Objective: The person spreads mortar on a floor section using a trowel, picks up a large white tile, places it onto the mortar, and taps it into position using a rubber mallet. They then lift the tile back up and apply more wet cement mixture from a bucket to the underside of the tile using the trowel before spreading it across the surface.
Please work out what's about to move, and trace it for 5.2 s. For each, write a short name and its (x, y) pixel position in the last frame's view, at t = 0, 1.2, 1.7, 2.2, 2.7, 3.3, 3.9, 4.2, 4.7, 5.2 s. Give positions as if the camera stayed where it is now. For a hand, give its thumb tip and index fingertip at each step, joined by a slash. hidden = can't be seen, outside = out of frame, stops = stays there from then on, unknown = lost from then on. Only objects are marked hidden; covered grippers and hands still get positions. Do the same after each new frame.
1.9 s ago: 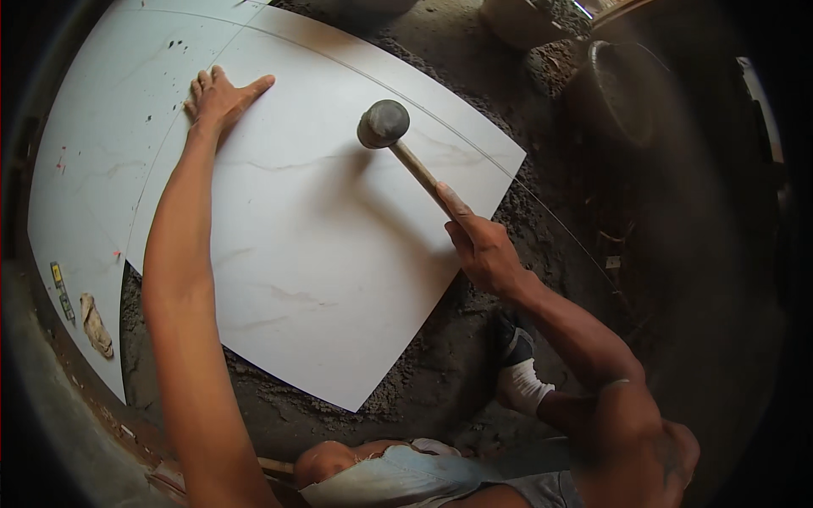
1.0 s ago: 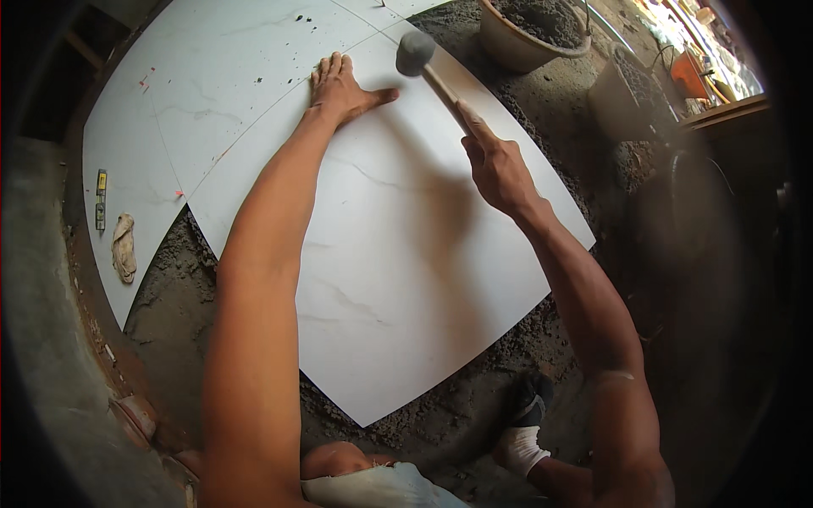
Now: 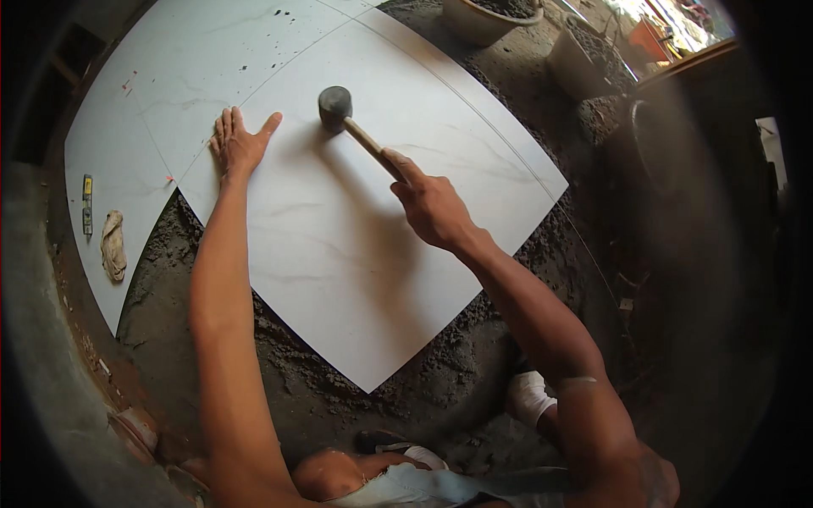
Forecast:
rubber mallet: (356, 131) (492, 164) (633, 250) (620, 211) (616, 188) (601, 218) (608, 219) (611, 219) (618, 220) (618, 220)
thin guide string: (549, 197) (549, 197) (549, 197) (549, 197) (549, 197) (557, 206) (568, 219) (567, 215) (592, 235) (613, 167)
left hand: (281, 114)/(230, 103) (257, 139)/(205, 137) (253, 141)/(225, 131) (282, 327)/(283, 329) (348, 382)/(350, 380) (375, 383)/(374, 385) (360, 387)/(358, 385) (339, 391)/(336, 387) (365, 411)/(360, 413) (331, 380)/(324, 378)
right hand: (401, 186)/(394, 146) (497, 217)/(497, 190) (603, 259)/(599, 253) (612, 229)/(616, 220) (614, 219)/(622, 206) (599, 233)/(604, 227) (571, 191)/(572, 183) (570, 177)/(573, 168) (572, 271)/(578, 270) (534, 169)/(554, 143)

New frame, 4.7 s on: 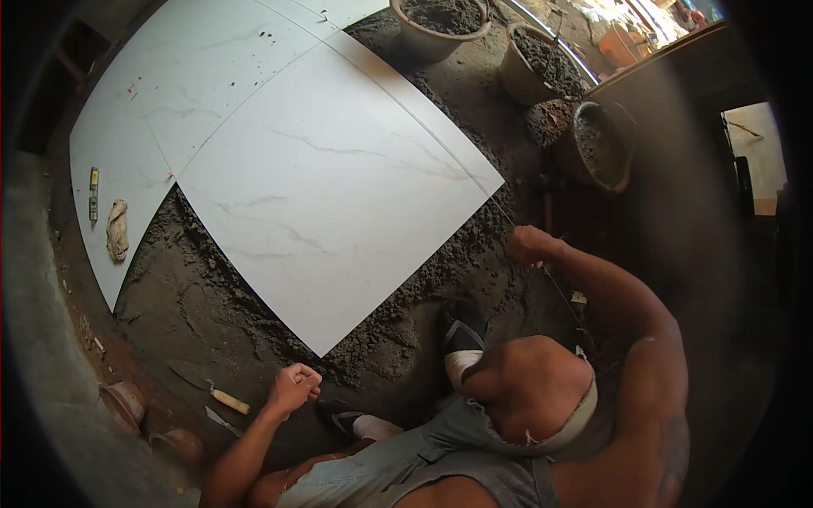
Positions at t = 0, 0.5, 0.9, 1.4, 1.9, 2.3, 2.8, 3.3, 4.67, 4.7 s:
large white marble-look tile: (334, 180) (334, 180) (329, 182) (327, 183) (329, 183) (319, 221) (286, 401) outside outside outside
thin guide string: (508, 218) (497, 153) (497, 153) (497, 153) (497, 153) (497, 153) (497, 153) (497, 153) hidden hidden
left hand: (319, 374)/(315, 377) (292, 345)/(287, 345) (261, 289)/(253, 294) (253, 277)/(262, 293) (239, 272)/(252, 296) (226, 342)/(245, 345) outside outside outside outside
right hand: (515, 260)/(522, 259) (477, 166)/(497, 142) (438, 120)/(451, 121) (437, 110)/(454, 116) (437, 100)/(452, 115) (451, 119)/(461, 140) (417, 271)/(453, 279) (555, 407)/(591, 384) (288, 488)/(321, 441) (283, 489)/(310, 442)

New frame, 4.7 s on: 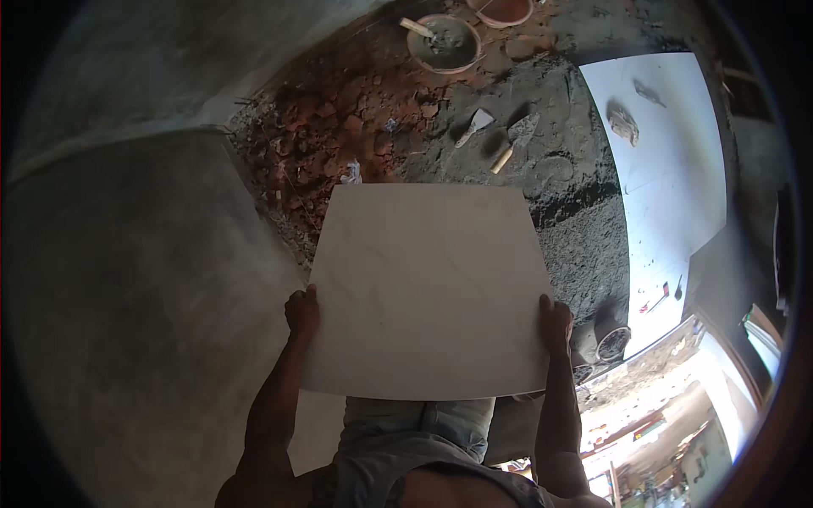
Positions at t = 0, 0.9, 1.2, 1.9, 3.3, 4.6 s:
large white marble-look tile: (429, 286) (391, 244) (389, 244) (381, 228) (401, 296) (376, 301)
orange bucket without mortar: (503, 10) (503, 10) (503, 10) (503, 10) (487, 60) (344, 117)
left hand: (313, 282)/(310, 301) (293, 286)/(298, 311) (295, 307)/(302, 332) (322, 296)/(317, 294) (384, 377)/(383, 374) (392, 363)/(399, 364)
right hand: (544, 292)/(551, 304) (490, 193)/(509, 206) (476, 182)/(500, 195) (460, 167)/(482, 175) (537, 49)/(538, 46) (358, 95)/(362, 101)

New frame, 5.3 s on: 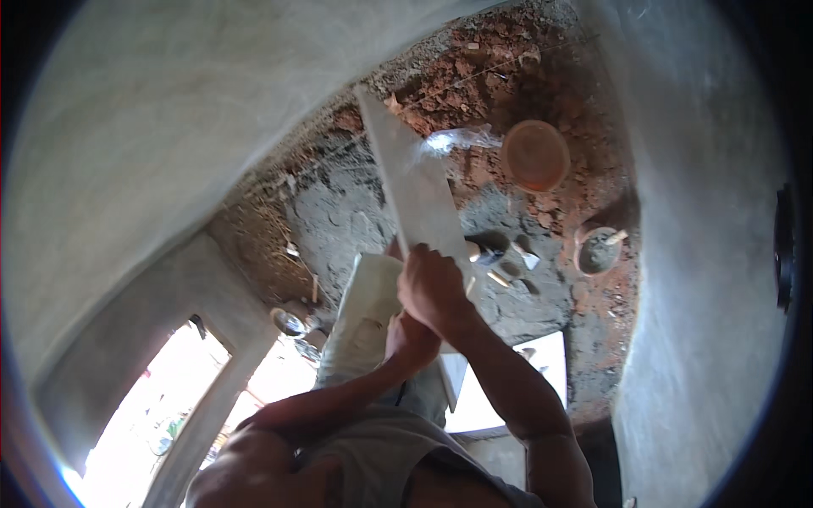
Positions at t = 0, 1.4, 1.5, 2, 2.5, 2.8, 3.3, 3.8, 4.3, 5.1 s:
large white marble-look tile: (417, 210) (562, 215) (539, 207) (519, 184) (524, 165) (524, 156) (529, 165) (512, 167) stops
cement-coated trowel with pale handle: (614, 239) (614, 239) (614, 239) (614, 239) (614, 239) (614, 239) (614, 239) (614, 239) (614, 239) (635, 267)
left hand: (439, 317)/(430, 317) (458, 138)/(445, 172) (451, 132)/(434, 165) (450, 117)/(415, 135) (444, 100)/(417, 110) (421, 65)/(429, 110) (458, 92)/(441, 90) (333, 235)/(329, 231) (335, 332)/(331, 335) (580, 290)/(572, 280)
right hand: (407, 265)/(418, 255) (661, 298)/(648, 293) (640, 282)/(625, 276) (601, 278)/(590, 273) (599, 267)/(590, 256) (591, 267)/(583, 253) (601, 267)/(594, 261) (539, 325)/(543, 326) (592, 313)/(608, 307) (643, 286)/(643, 287)

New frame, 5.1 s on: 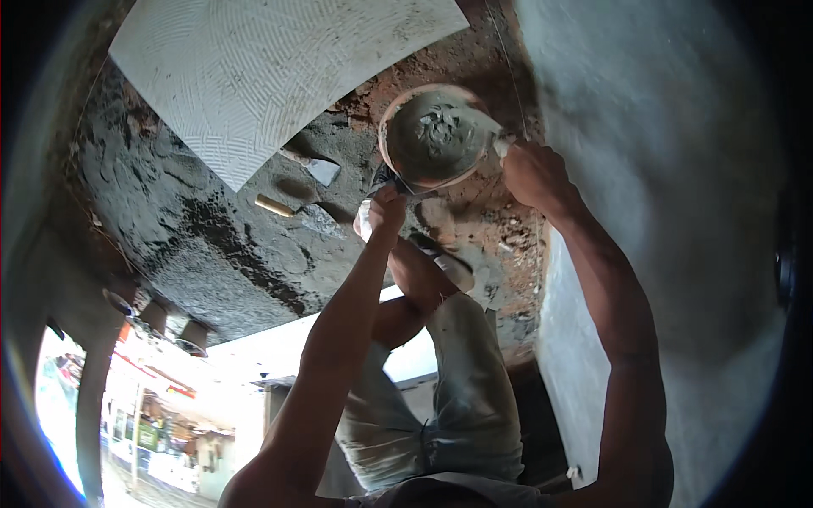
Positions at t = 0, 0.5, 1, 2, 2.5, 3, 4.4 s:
orange bucket of wet cement: (434, 136) (408, 145) (415, 146) (418, 143) (420, 142) (423, 137) (428, 133)
cement-coated trowel with pale handle: (493, 136) (423, 148) (458, 116) (450, 122) (443, 128) (446, 124) (442, 142)
left hand: (403, 194)/(389, 181) (381, 150)/(378, 143) (391, 151)/(375, 134) (394, 149)/(378, 130) stops
right hand: (512, 158)/(512, 164) (456, 149)/(450, 132) (476, 113)/(490, 116) (478, 134)/(477, 114) (462, 140)/(466, 127) (464, 134)/(469, 121) (460, 146)/(462, 135)

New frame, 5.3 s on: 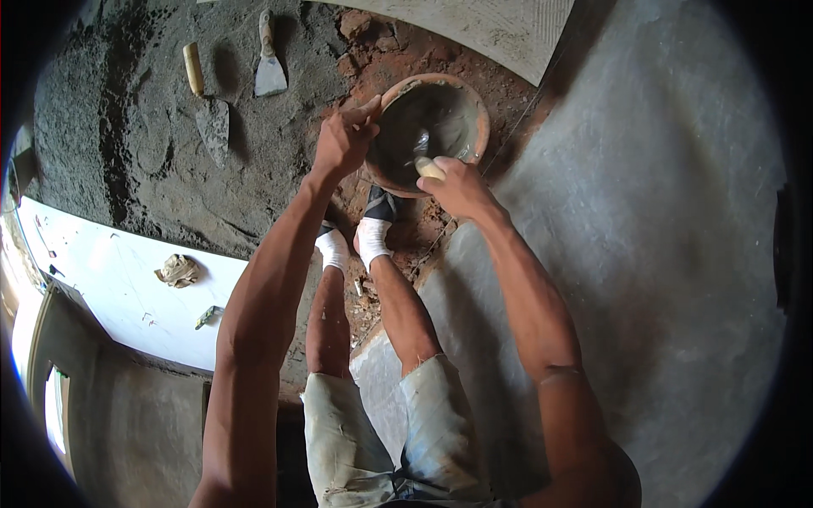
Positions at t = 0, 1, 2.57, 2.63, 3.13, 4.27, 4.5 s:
orange bucket of wet cement: (426, 135) (411, 129) (421, 125) (407, 123) (407, 123) (407, 123) (425, 122)
cement-coated trowel with pale handle: (423, 156) (429, 148) (429, 161) (428, 160) (498, 15) (474, 87) (482, 161)
left hand: (376, 127)/(379, 96) (358, 117)/(361, 108) (353, 100)/(350, 86) (333, 109)/(327, 96) (243, 308)/(240, 297) (318, 158)/(319, 132) (359, 144)/(363, 110)
right hand: (425, 176)/(439, 167) (427, 172)/(439, 163) (441, 189)/(446, 180) (444, 191)/(450, 182) (507, 58)/(517, 44) (479, 140)/(494, 121) (481, 193)/(494, 178)

